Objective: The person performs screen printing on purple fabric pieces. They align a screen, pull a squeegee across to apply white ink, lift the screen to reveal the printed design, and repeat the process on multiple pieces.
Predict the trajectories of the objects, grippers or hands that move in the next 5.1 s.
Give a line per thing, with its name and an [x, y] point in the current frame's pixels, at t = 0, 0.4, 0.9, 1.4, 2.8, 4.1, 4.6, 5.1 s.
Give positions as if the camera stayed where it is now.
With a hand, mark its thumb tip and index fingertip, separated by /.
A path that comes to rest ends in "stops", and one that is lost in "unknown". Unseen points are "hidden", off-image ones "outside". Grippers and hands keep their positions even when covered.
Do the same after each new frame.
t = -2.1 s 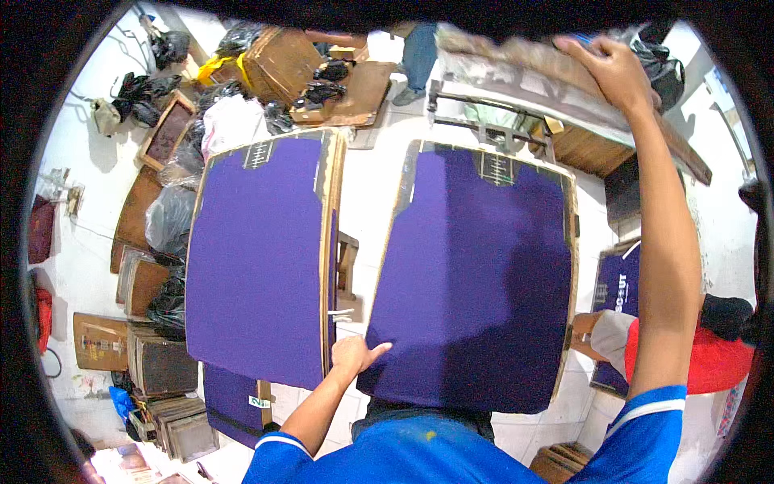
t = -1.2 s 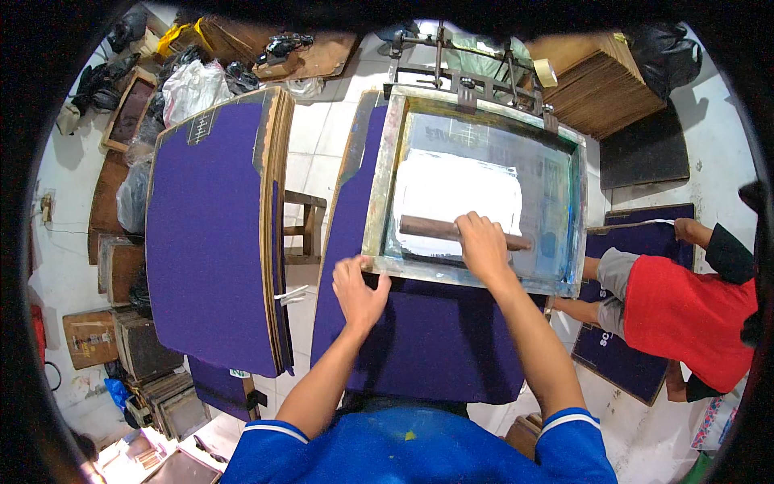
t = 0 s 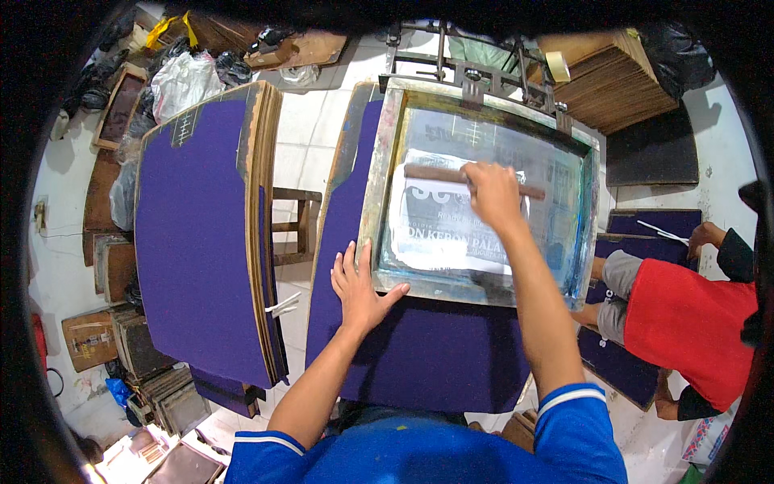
wooden screen printing frame: [486, 196] [488, 197] [484, 201] [486, 200] [609, 79] [549, 30] [543, 15] [599, 55]
wooden squeegee: [474, 181] [476, 175] [464, 255] [470, 249] hidden hidden hidden hidden
board with purple fabric: [202, 232] [202, 232] [202, 232] [202, 232] [202, 232] [211, 251] [264, 274] [282, 262]
left hand: [405, 288]/[365, 243] [404, 288]/[364, 243] [393, 292]/[382, 267] [395, 301]/[367, 246] [287, 251]/[286, 248] [267, 341]/[262, 336] [390, 358]/[392, 339] [210, 384]/[218, 393]
right hand: [476, 184]/[466, 176] [480, 179]/[471, 166] [465, 262]/[456, 249] [472, 254]/[467, 243] unknown

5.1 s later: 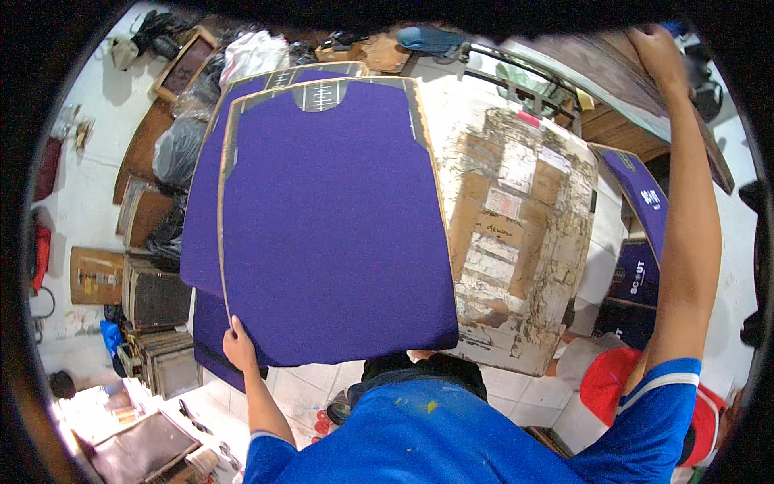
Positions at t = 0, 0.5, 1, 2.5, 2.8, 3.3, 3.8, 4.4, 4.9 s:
wooden screen printing frame: [611, 79] [644, 109] [645, 118] [534, 173] stops
wooden squeegee: hidden hidden hidden [524, 214] [513, 215] [517, 183] [518, 186] [518, 181] [509, 223]
board with purple fabric: [333, 224] [432, 233] [476, 246] [484, 227] stops
left hand: [234, 318]/[237, 333] [308, 305]/[298, 316] [365, 317]/[336, 304] [467, 225]/[470, 229] [441, 247]/[434, 248] [460, 242]/[433, 196] [460, 244]/[433, 197] [461, 242]/[434, 198] [446, 246]/[442, 220]
right hand: [611, 10]/[634, 34] [597, 12]/[635, 52] [593, 12]/[632, 47] [519, 225]/[529, 209] [509, 221]/[509, 208] [519, 184]/[513, 178] [519, 188]/[513, 176] [522, 182]/[514, 173] [509, 228]/[504, 214]

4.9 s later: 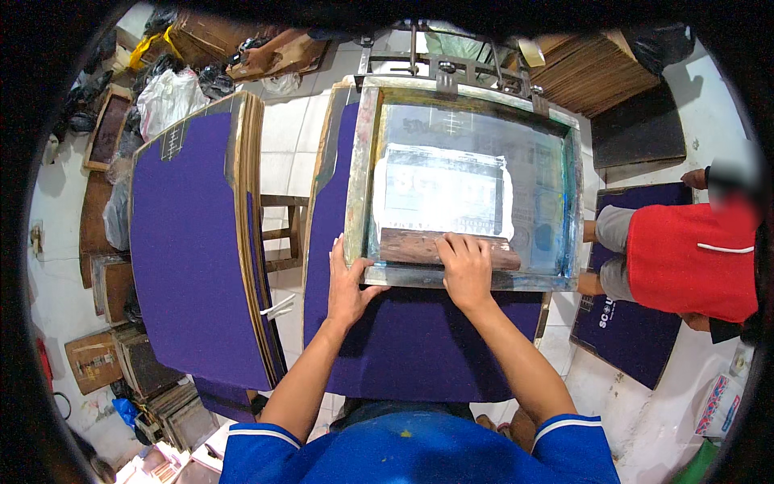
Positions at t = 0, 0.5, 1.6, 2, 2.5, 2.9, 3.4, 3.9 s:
wooden screen printing frame: [466, 185] [467, 188] [504, 74] [556, 28] [551, 33] [527, 28] [552, 30] [585, 70]
wooden squeegee: [450, 250] [458, 240] [564, 47] [567, 11] outside outside hidden hidden
board with purple fabric: [196, 242] [196, 242] [196, 242] [196, 242] [193, 258] [264, 282] [294, 280] [413, 267]
left hand: [384, 287]/[371, 261] [384, 293]/[368, 258] [355, 213]/[203, 110] [270, 341]/[252, 320] [257, 345]/[254, 337] [370, 353]/[365, 337] [233, 398]/[237, 403] [303, 353]/[289, 354]
right hand: [451, 255]/[440, 243] [459, 242]/[454, 231] [531, 66]/[590, 59] unknown

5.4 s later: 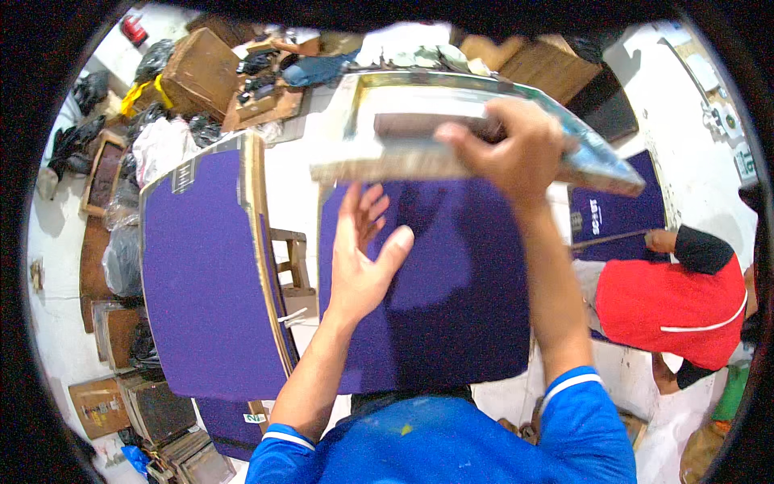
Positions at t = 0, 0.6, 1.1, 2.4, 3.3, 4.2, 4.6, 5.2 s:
wooden screen printing frame: [472, 131] [447, 192] [444, 186] [443, 185] [444, 184] [447, 150] [474, 54] [457, 39]
wooden squeegee: [466, 128] [437, 230] [437, 209] [432, 171] [440, 226] [461, 202] [487, 22] outside
left hand: [387, 241]/[369, 214] [374, 283]/[359, 280] [401, 274]/[349, 244] [401, 278]/[353, 244] [390, 283]/[361, 243] [393, 240]/[316, 183] [319, 237]/[294, 205] [285, 346]/[272, 329]
right hand: [437, 141]/[490, 125] [438, 233]/[432, 224] [436, 210]/[433, 203] [435, 174]/[427, 169] [440, 226]/[434, 215] [445, 221]/[472, 184] [456, 19]/[504, 25] outside/[502, 5]

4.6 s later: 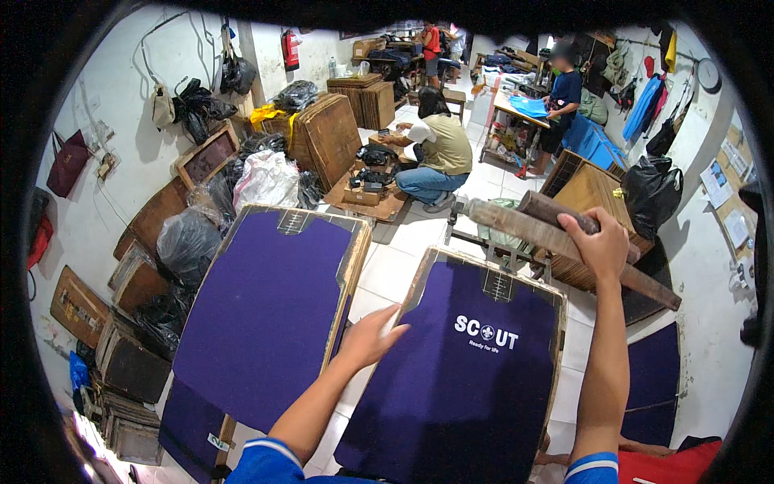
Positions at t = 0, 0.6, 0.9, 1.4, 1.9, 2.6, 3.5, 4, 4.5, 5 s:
wooden screen printing frame: [562, 246] [554, 230] [549, 238] [546, 234] [569, 238] [602, 270] [589, 256] [565, 232] [511, 322] [501, 333]
wooden squeegee: [577, 224] [575, 201] [577, 201] [578, 198] hidden hidden hidden hidden [505, 360] [489, 360]
board with purple fabric: [269, 315] [269, 315] [262, 321] [342, 375] [348, 369] [449, 393] [458, 388] [462, 384] [450, 390] [450, 390]
left hand: [403, 336]/[393, 304] [312, 405]/[308, 386] [311, 404]/[307, 399] [353, 420]/[350, 404] [249, 433]/[246, 447] [354, 439]/[330, 419] [367, 438]/[341, 421] [373, 432]/[341, 419] [453, 371]/[452, 369] [430, 389]/[412, 363]
right hand: [560, 219]/[586, 225] [565, 193]/[590, 208] [569, 196]/[591, 208] [570, 192]/[591, 204] [562, 195]/[588, 201] [557, 194]/[585, 208] [562, 179]/[594, 205] [570, 184]/[597, 198] [496, 366]/[512, 355] [488, 365]/[487, 356]

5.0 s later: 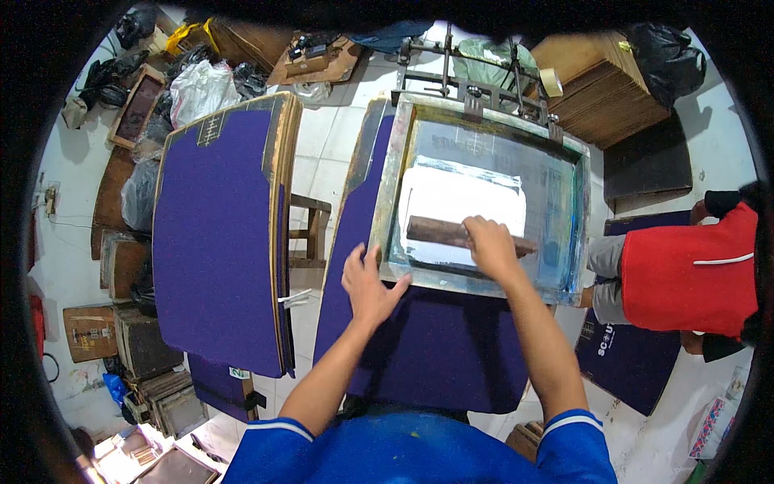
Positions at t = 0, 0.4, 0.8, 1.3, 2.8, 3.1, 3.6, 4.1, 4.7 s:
wooden screen printing frame: [486, 200] [484, 198] [485, 196] [485, 198] [485, 197] [478, 193] [524, 49] [522, 30] [526, 39]
wooden squeegee: [472, 237] [472, 215] [471, 216] [469, 242] [475, 203] [484, 248] hidden hidden hidden
board with purple fabric: [220, 236] [220, 236] [220, 236] [220, 236] [220, 236] [220, 236] [220, 236] [228, 247] [306, 278]
left hand: [402, 281]/[373, 252] [417, 284]/[375, 238] [416, 286]/[375, 239] [417, 284]/[376, 239] [404, 293]/[378, 235] [413, 277]/[353, 198] [284, 238]/[281, 223] [280, 312]/[278, 295] [372, 327]/[368, 305]
right hand: [472, 243]/[469, 232] [477, 216]/[471, 208] [474, 211]/[467, 202] [475, 240]/[465, 230] [480, 209]/[470, 199] [479, 267]/[500, 239] [626, 22]/outside outside/[624, 10] outside

